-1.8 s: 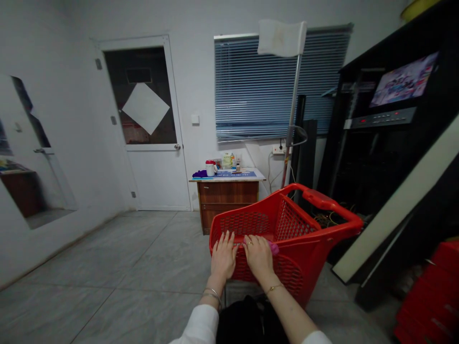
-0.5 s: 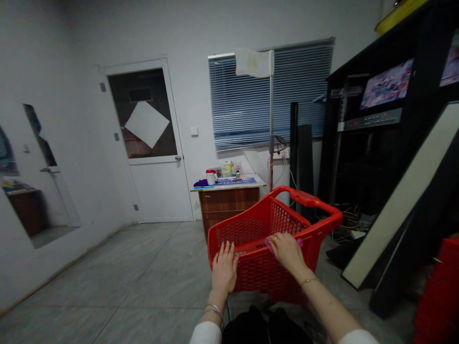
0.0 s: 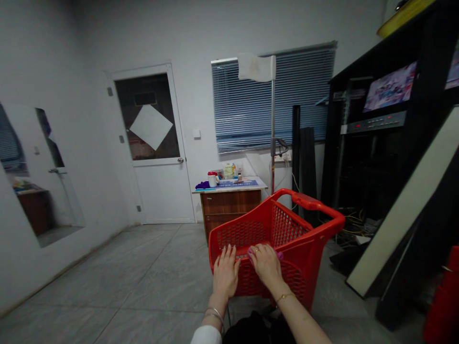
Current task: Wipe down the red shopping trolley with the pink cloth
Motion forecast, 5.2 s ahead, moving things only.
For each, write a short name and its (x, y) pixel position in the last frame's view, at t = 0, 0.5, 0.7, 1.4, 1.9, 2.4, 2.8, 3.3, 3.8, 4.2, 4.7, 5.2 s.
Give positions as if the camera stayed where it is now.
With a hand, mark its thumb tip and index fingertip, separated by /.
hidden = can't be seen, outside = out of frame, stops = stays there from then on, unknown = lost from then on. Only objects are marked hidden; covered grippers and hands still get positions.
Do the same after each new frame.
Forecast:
pink cloth: (265, 252) (270, 251) (266, 252) (286, 243) (264, 252) (269, 256) (304, 239) (290, 240) (272, 250) (269, 256) (275, 253) (293, 242)
right hand: (251, 252)/(250, 250) (258, 248)/(258, 247) (260, 248)/(261, 250) (278, 237)/(281, 241) (255, 248)/(258, 250) (246, 252)/(248, 252) (287, 232)/(290, 237) (284, 234)/(287, 239) (268, 242)/(271, 247) (248, 251)/(250, 254) (261, 245)/(261, 247) (277, 236)/(278, 239)

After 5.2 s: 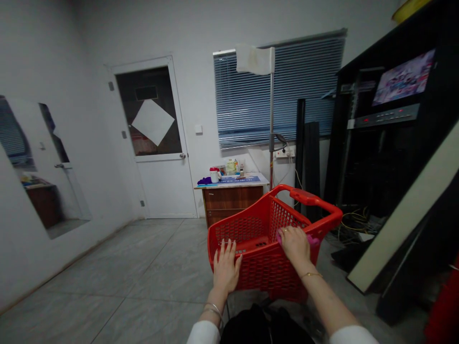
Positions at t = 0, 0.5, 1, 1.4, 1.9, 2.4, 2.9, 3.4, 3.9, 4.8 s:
pink cloth: (296, 238) (291, 234) (288, 236) (262, 249) (266, 249) (285, 242) (301, 233) (289, 232) (272, 243) (268, 245)
right hand: (279, 232)/(280, 235) (286, 227)/(288, 231) (281, 229)/(283, 234) (249, 244)/(251, 247) (252, 242)/(254, 246) (270, 233)/(272, 238) (284, 225)/(287, 230) (283, 225)/(285, 229) (267, 234)/(270, 239) (257, 239)/(258, 243)

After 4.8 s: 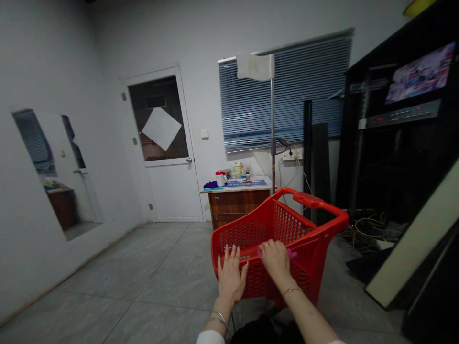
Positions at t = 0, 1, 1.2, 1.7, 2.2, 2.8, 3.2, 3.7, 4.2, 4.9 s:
pink cloth: (277, 252) (297, 240) (273, 254) (293, 249) (298, 244) (296, 245) (281, 248) (269, 253) (269, 255) (285, 246)
right hand: (264, 245)/(266, 249) (291, 231)/(295, 236) (261, 246)/(263, 251) (275, 238)/(277, 243) (283, 235)/(285, 238) (280, 237)/(281, 240) (277, 241)/(277, 241) (266, 245)/(267, 248) (259, 249)/(260, 253) (276, 240)/(280, 244)

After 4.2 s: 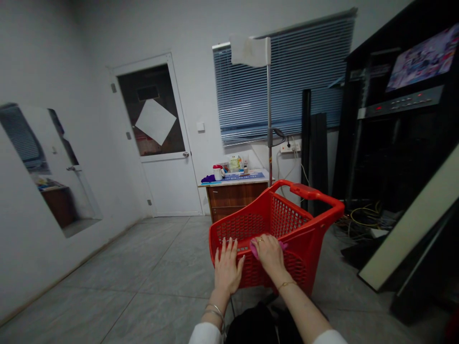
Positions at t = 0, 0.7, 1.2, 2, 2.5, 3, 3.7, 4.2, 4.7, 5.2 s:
pink cloth: (265, 247) (282, 237) (296, 244) (295, 235) (296, 233) (290, 238) (298, 231) (295, 233) (279, 242) (267, 247)
red shopping trolley: (273, 237) (272, 237) (283, 243) (276, 239) stops
left hand: (241, 257)/(237, 240) (241, 256)/(237, 240) (242, 254)/(237, 236) (246, 250)/(245, 236) stops
right hand: (255, 241)/(257, 244) (273, 231)/(276, 235) (283, 236)/(287, 241) (286, 227)/(290, 231) (288, 226)/(292, 229) (279, 230)/(284, 234) (291, 223)/(296, 227) (287, 226)/(290, 230) (274, 232)/(277, 237) (261, 238)/(264, 243)

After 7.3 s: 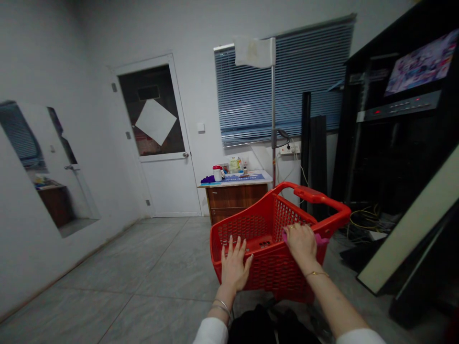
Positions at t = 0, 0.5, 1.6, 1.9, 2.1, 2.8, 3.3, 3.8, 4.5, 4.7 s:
pink cloth: (304, 237) (295, 235) (292, 237) (272, 248) (269, 247) (292, 235) (273, 245) (261, 250) (278, 243) (306, 235)
right hand: (285, 228)/(288, 233) (287, 227)/(291, 231) (285, 230)/(287, 234) (261, 241)/(262, 245) (265, 238)/(267, 243) (285, 229)/(287, 232) (269, 237)/(270, 241) (254, 244)/(255, 248) (274, 235)/(276, 239) (288, 226)/(290, 230)

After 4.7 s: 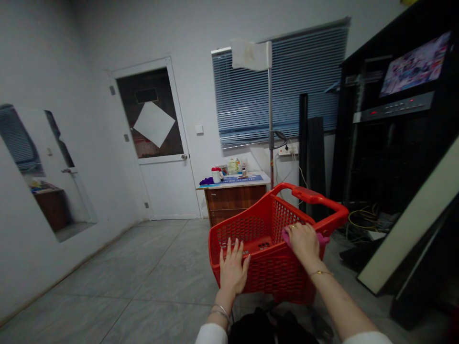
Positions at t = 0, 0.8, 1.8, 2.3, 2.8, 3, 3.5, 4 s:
pink cloth: (306, 237) (269, 250) (293, 243) (295, 235) (284, 240) (297, 240) (294, 233) (271, 246)
right hand: (287, 228)/(289, 232) (256, 244)/(258, 248) (281, 230)/(283, 235) (288, 227)/(291, 230) (279, 233)/(280, 236) (279, 231)/(281, 235) (289, 226)/(290, 229) (268, 240)/(269, 242)

